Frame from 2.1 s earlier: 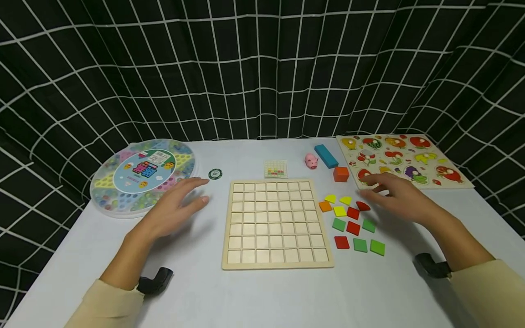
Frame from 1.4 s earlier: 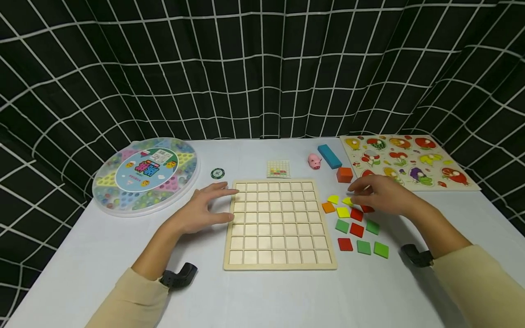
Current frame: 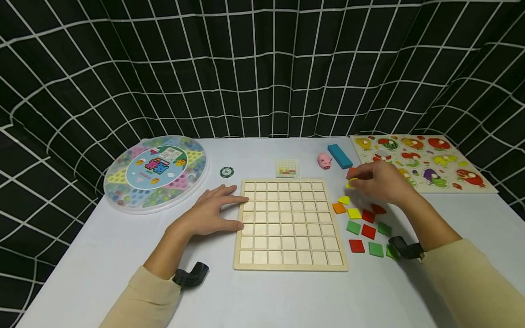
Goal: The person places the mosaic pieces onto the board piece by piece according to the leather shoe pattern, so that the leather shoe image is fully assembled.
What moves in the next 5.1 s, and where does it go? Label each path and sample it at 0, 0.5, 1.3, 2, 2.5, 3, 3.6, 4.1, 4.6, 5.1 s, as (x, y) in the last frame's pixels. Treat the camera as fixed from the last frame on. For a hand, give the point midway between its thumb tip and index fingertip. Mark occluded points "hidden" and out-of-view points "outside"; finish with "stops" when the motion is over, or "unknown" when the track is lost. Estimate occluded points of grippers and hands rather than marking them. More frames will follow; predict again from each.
yellow quarter-circle tile: (349, 185) (322, 182) (270, 197) (261, 216) stops
right hand: (352, 182) (326, 178) (275, 194) (267, 214) (266, 219) (274, 207) (314, 193) (341, 197) (346, 203) (345, 196)

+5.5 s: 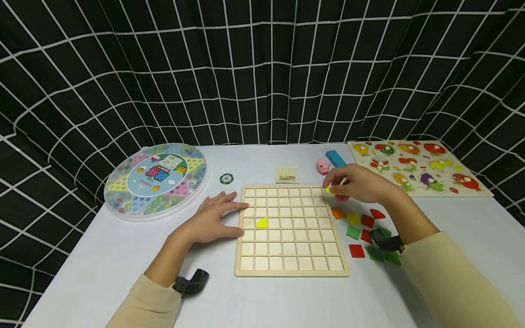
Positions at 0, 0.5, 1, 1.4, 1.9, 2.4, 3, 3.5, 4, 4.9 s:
yellow quarter-circle tile: (329, 190) (307, 195) (289, 211) (286, 221) stops
right hand: (331, 190) (309, 189) (291, 205) (288, 218) (288, 223) (296, 212) (323, 203) (339, 209) (343, 212) (353, 221)

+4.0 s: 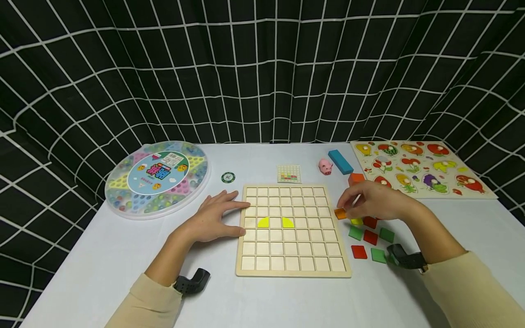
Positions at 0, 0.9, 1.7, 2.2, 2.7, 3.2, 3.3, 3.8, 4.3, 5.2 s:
yellow square tile: (356, 221) (356, 219) (326, 206) (295, 213) (276, 228) (273, 236) (275, 235) stops
right hand: (346, 213) (356, 222) (326, 202) (295, 212) (279, 226) (277, 234) (278, 234) (279, 235) (280, 235) (328, 208)

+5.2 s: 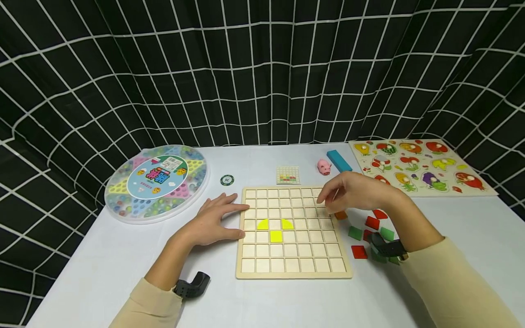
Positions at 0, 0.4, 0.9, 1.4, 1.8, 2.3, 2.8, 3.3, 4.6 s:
orange square tile: (340, 215) (339, 213) (341, 213) (328, 198) (302, 201) (272, 223) (262, 235) stops
right hand: (327, 209) (341, 214) (343, 214) (329, 197) (305, 198) (273, 221) (263, 234) (263, 237) (300, 217)

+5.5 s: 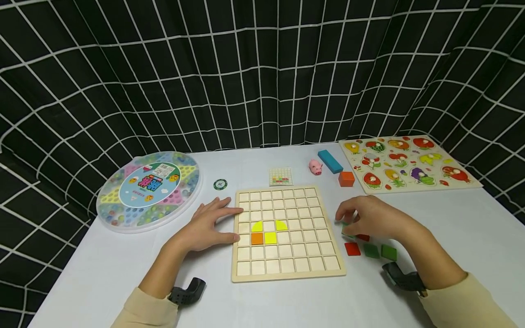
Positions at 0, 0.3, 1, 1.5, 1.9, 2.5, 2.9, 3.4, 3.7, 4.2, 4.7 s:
green square tile: (348, 232) (346, 229) (331, 222) (304, 220) (277, 228) (257, 252) stops
right hand: (344, 230) (347, 235) (334, 221) (306, 217) (282, 226) (261, 250) (260, 253) (258, 253) (261, 254) (272, 243) (306, 228)

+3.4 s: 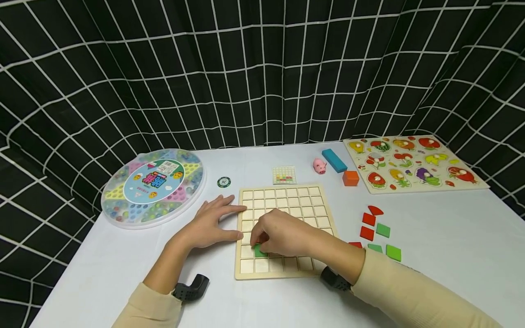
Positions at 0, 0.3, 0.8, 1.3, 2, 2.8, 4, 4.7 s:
red square tile: (367, 233) (367, 233) (367, 233) (367, 233) (367, 233) (364, 232) (324, 221) (278, 243)
right hand: (262, 251) (265, 253) (276, 242) (310, 227) (353, 225) (367, 236) (325, 220) (282, 240)

